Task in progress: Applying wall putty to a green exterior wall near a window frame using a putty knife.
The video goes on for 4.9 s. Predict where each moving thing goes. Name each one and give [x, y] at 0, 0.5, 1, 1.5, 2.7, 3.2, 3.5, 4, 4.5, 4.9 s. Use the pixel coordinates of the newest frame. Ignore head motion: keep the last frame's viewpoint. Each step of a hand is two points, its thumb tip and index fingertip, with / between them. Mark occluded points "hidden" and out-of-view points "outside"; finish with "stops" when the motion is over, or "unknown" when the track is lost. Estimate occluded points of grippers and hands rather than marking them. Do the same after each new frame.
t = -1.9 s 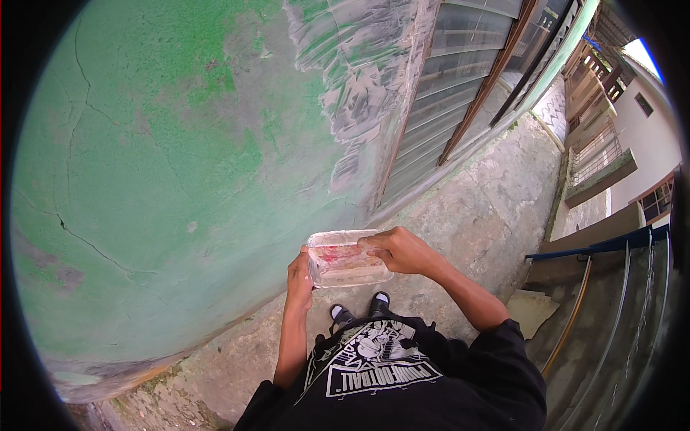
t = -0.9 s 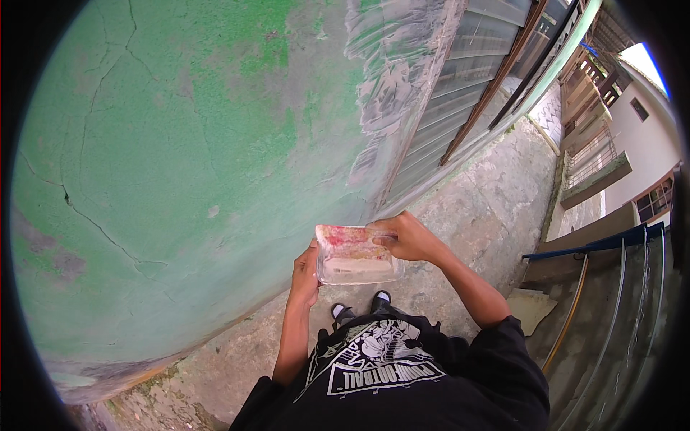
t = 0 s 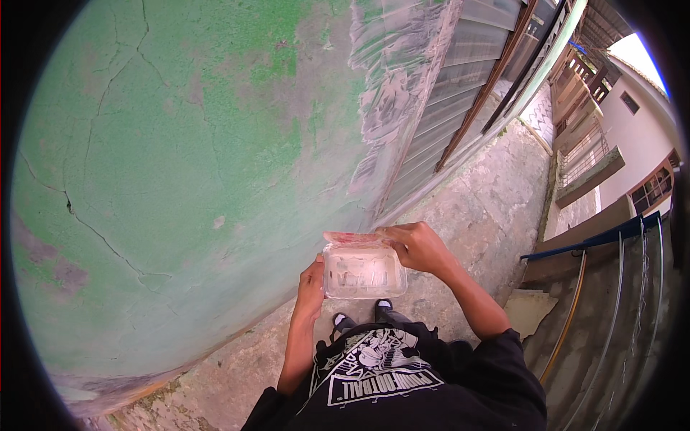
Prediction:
clear plastic putty container: [364, 270] [367, 265] [394, 264] [408, 251] [407, 245] [408, 246] [410, 245] [410, 244] [403, 251] [399, 257]
red-stained putty knife: [357, 238] [368, 251] [389, 236] [409, 217] [407, 229] [416, 226] [415, 227] [408, 229] [407, 233] [395, 234]
left hand: [319, 257]/[337, 261] [320, 254]/[339, 261] [353, 250]/[366, 253] [368, 244]/[381, 248] [368, 238]/[381, 242] [370, 240]/[381, 243] [371, 239]/[385, 242] [373, 238]/[382, 237] [364, 245]/[374, 249] [360, 248]/[373, 255]
right hand: [393, 247]/[378, 234] [404, 256]/[392, 247] [422, 244]/[411, 232] [438, 224]/[427, 214] [438, 233]/[426, 224] [446, 230]/[436, 218] [446, 232]/[436, 222] [438, 229]/[429, 222] [437, 233]/[427, 228] [424, 238]/[415, 230]

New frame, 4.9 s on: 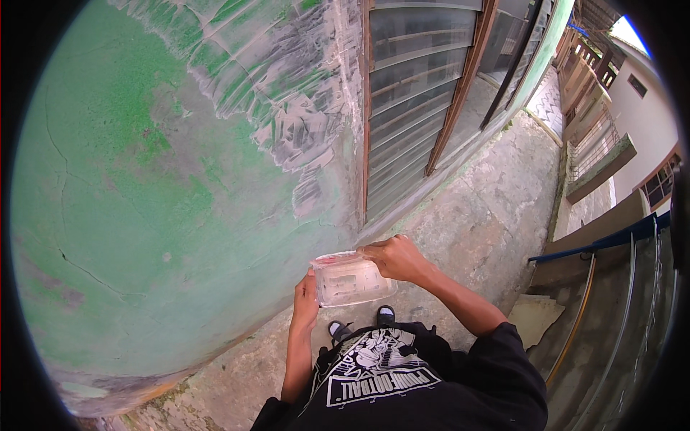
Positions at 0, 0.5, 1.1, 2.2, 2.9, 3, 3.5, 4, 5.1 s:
clear plastic putty container: [353, 279] [351, 283] [338, 280] [339, 278] [342, 277] [342, 276] [346, 277] [357, 285] [333, 274]
red-stained putty knife: [340, 259] [337, 262] [330, 268] [330, 290] [331, 289] [333, 284] [335, 287] [346, 257] [378, 180]
left hand: [309, 271]/[327, 276] [307, 271]/[323, 274] [296, 271]/[313, 272] [298, 271]/[312, 267] [301, 269]/[317, 269] [301, 269]/[317, 270] [304, 269]/[319, 270] [315, 272]/[330, 275] [295, 269]/[305, 268]
right hand: [372, 262]/[362, 254] [372, 266]/[361, 257] [367, 271]/[352, 263] [368, 286]/[354, 280] [366, 288]/[353, 281] [367, 285]/[355, 278] [368, 286]/[355, 280] [379, 262]/[372, 252] [380, 202]/[380, 189]

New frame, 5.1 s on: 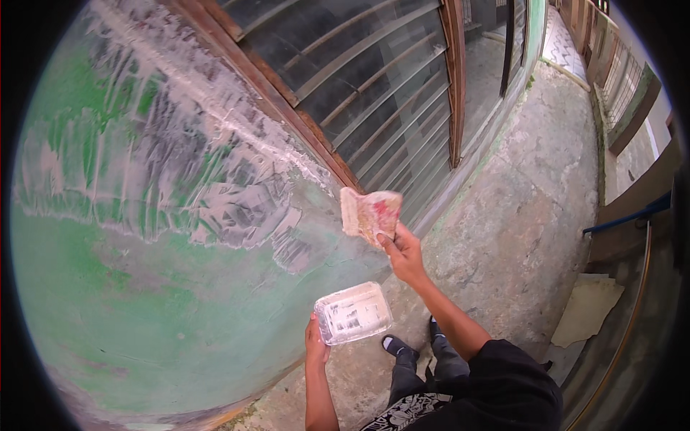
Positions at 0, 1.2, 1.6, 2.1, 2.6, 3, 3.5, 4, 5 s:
clear plastic putty container: [354, 312] [338, 344] [332, 344] [331, 343] [330, 343] [327, 347] [330, 348] stops
red-stained putty knife: [370, 214] [325, 215] [324, 209] [328, 215] [323, 213] [303, 234] [326, 229] [332, 232] [343, 232]
left hand: [311, 316]/[325, 310] [303, 344]/[316, 339] [299, 339]/[312, 336] unknown
right hand: [378, 240]/[375, 224] [331, 247]/[330, 222] [329, 238]/[330, 216] [328, 246]/[331, 224] [324, 247]/[326, 224] [316, 260]/[312, 240] [333, 255]/[333, 234] [342, 256]/[341, 237] [347, 255]/[345, 238]

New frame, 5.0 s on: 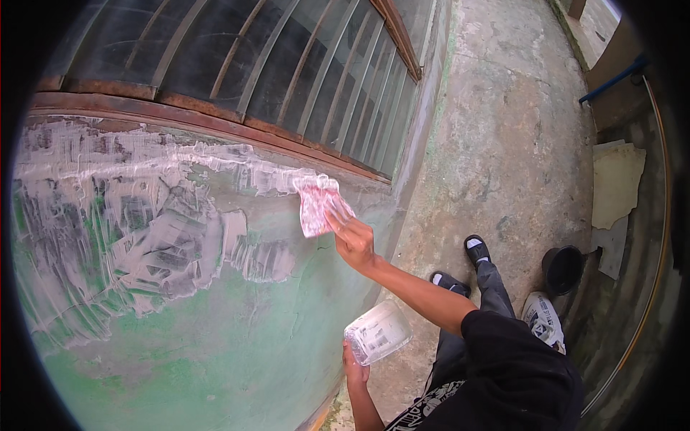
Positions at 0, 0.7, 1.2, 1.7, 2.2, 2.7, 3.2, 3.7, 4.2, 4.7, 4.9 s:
red-stained putty knife: [320, 205] [320, 197] [330, 191] [335, 198] [331, 210] [322, 212] [302, 221] [279, 225] [255, 237] [284, 225] [263, 162]
right hand: [339, 229]/[325, 211] [337, 226]/[326, 205] [343, 221]/[334, 201] [348, 224]/[340, 204] [349, 230]/[339, 212] [342, 232]/[330, 210] [329, 239]/[311, 220] [307, 249]/[287, 226] [291, 257]/[266, 240] [315, 251]/[297, 228] [303, 208]/[277, 177]

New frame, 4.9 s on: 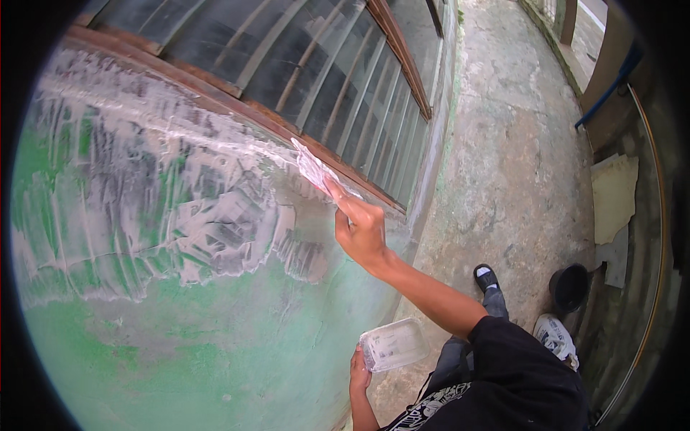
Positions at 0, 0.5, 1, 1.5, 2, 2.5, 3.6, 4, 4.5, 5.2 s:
clear plastic putty container: [394, 345] [390, 339] [392, 334] [395, 334] [401, 322] [402, 314] [426, 304] [425, 303] [415, 299] [389, 299]
red-stained putty knife: [315, 169] [308, 161] [295, 165] [289, 159] [298, 169] [391, 309] [395, 301] [386, 307] [369, 286] [384, 273]
left hand: [358, 348]/[368, 342] [355, 345]/[367, 339] [357, 342]/[369, 335] [359, 342]/[370, 335] [361, 334]/[373, 325] [355, 328]/[365, 314] [374, 326]/[391, 309] [372, 327]/[394, 312] [367, 327]/[386, 310] [361, 335]/[359, 316]
right hand: [342, 211]/[328, 180] [340, 193]/[318, 164] [332, 200]/[308, 174] [326, 197]/[300, 166] [335, 201]/[321, 173] [422, 303]/[401, 296] [420, 281]/[396, 283] [415, 278]/[387, 282] [405, 267]/[381, 266] [420, 270]/[412, 263]

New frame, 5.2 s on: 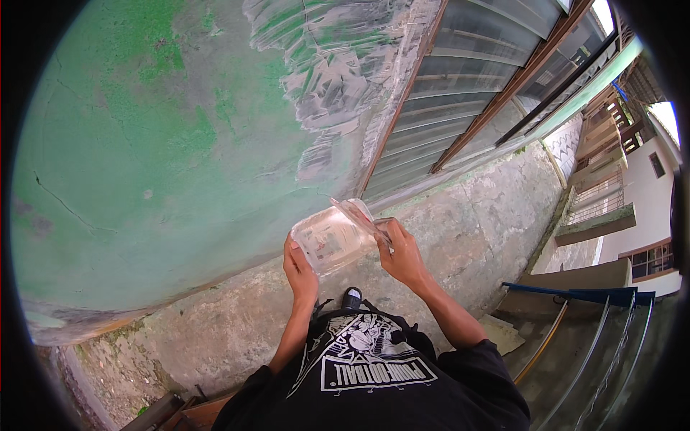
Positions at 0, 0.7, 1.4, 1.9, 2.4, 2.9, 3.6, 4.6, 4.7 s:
clear plastic putty container: [333, 237] [337, 245] [338, 253] [342, 262] [340, 270] [338, 272] [343, 261] [346, 268] [347, 268]
red-stained putty knife: [357, 218] [350, 225] [328, 258] [336, 257] [337, 255] [334, 257] [333, 258] [345, 254] [347, 253]
left hand: [293, 243]/[297, 229] [293, 238]/[302, 229] [295, 240]/[311, 238] [298, 244]/[314, 245] [297, 248]/[313, 251] [294, 249]/[311, 252] [300, 239]/[314, 245] [309, 241]/[323, 246] [310, 242]/[324, 247]
right hand: [379, 237]/[379, 229] [384, 235]/[378, 222] [358, 260]/[345, 248] [365, 259]/[351, 247] [366, 251]/[354, 236] [360, 257]/[348, 243] [360, 260]/[349, 247] [370, 253]/[357, 240] [371, 253]/[357, 240]

